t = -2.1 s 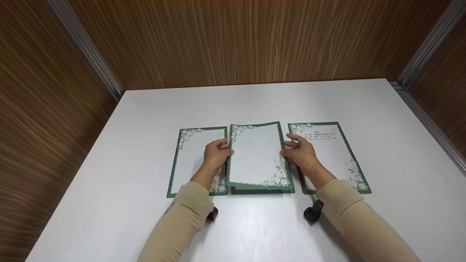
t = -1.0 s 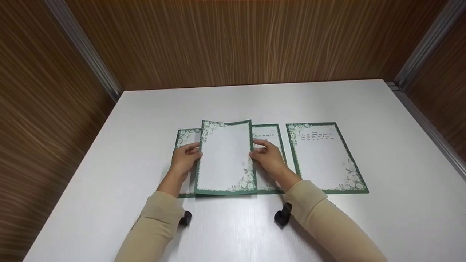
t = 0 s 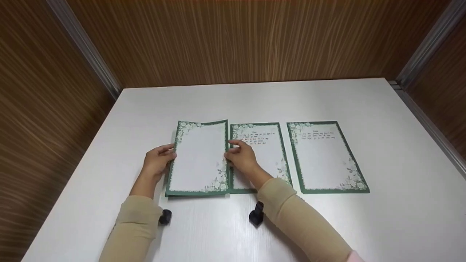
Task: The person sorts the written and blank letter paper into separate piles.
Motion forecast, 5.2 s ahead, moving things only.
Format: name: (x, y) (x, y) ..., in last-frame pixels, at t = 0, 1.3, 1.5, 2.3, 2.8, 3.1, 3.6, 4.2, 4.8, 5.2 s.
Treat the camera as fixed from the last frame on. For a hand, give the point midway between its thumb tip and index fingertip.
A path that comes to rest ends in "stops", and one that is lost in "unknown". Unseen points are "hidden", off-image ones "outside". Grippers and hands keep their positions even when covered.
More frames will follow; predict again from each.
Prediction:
green-bordered letter paper with short handwritten text: (258, 156) (258, 156) (258, 156) (258, 156) (258, 156) (258, 156) (258, 156) (260, 156) (260, 155) (269, 153)
left hand: (179, 148) (173, 150) (174, 150) (201, 147) (221, 145) (230, 145) (234, 145) (234, 143) (237, 146) (245, 145)
right hand: (231, 146) (231, 146) (232, 146) (254, 136) (276, 133) (284, 133) (291, 136) (291, 134) (288, 139) (297, 139)

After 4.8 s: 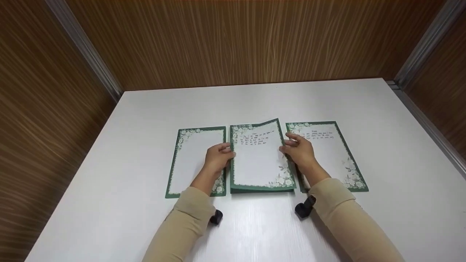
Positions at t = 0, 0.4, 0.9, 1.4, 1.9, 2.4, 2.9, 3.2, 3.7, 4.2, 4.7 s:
green-bordered letter paper with short handwritten text: (258, 154) (267, 153) (287, 152) (305, 153) (317, 154) (320, 155) stops
left hand: (237, 146) (244, 146) (264, 144) (281, 144) (293, 145) (296, 147) (296, 148) (296, 148) (292, 145) (274, 140) (254, 137)
right hand: (287, 139) (296, 139) (315, 138) (331, 137) (342, 137) (347, 140) (351, 139) (353, 139) (353, 134) (339, 130) (318, 131)

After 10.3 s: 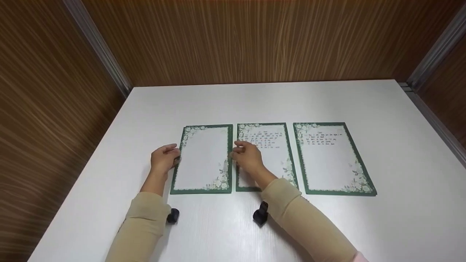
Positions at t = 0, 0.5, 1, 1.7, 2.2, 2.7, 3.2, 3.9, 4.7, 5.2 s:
green-bordered letter paper with longer handwritten text: (264, 156) (264, 156) (264, 156) (264, 156) (264, 156) (267, 155) (267, 152) (279, 149) (307, 151) (321, 153)
left hand: (182, 147) (198, 144) (219, 142) (239, 143) (240, 144) (241, 143) (241, 146) (254, 147) (282, 148) (296, 149)
right hand: (237, 146) (245, 142) (262, 138) (287, 134) (296, 136) (296, 135) (293, 138) (308, 137) (335, 138) (348, 138)

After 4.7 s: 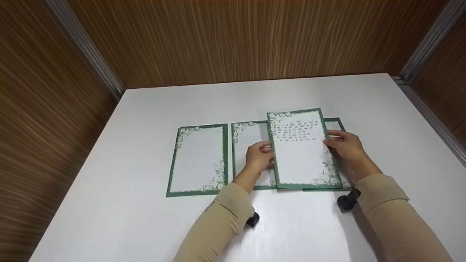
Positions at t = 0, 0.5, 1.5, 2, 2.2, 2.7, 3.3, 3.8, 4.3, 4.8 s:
green-bordered letter paper with longer handwritten text: (301, 148) (315, 150) (324, 152) stops
left hand: (277, 146) (291, 147) (299, 149) (300, 148) (299, 147) (285, 143) (257, 138) (241, 137) (236, 139) (236, 139)
right hand: (330, 134) (342, 134) (352, 137) (357, 135) (358, 133) (345, 127) (320, 128) (304, 131) (295, 136) (294, 137)

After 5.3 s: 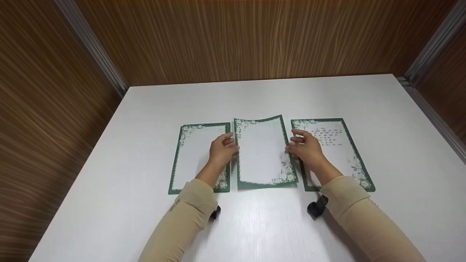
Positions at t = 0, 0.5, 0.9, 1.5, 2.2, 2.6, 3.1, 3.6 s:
blank green-bordered letter paper: (263, 151) (257, 148) (245, 148) (226, 151) (209, 152) (204, 154) stops
left hand: (240, 139) (234, 141) (223, 141) (204, 144) (187, 145) (183, 146) (180, 148) (178, 149)
right hand: (293, 137) (287, 140) (276, 140) (256, 143) (239, 144) (234, 145) stops

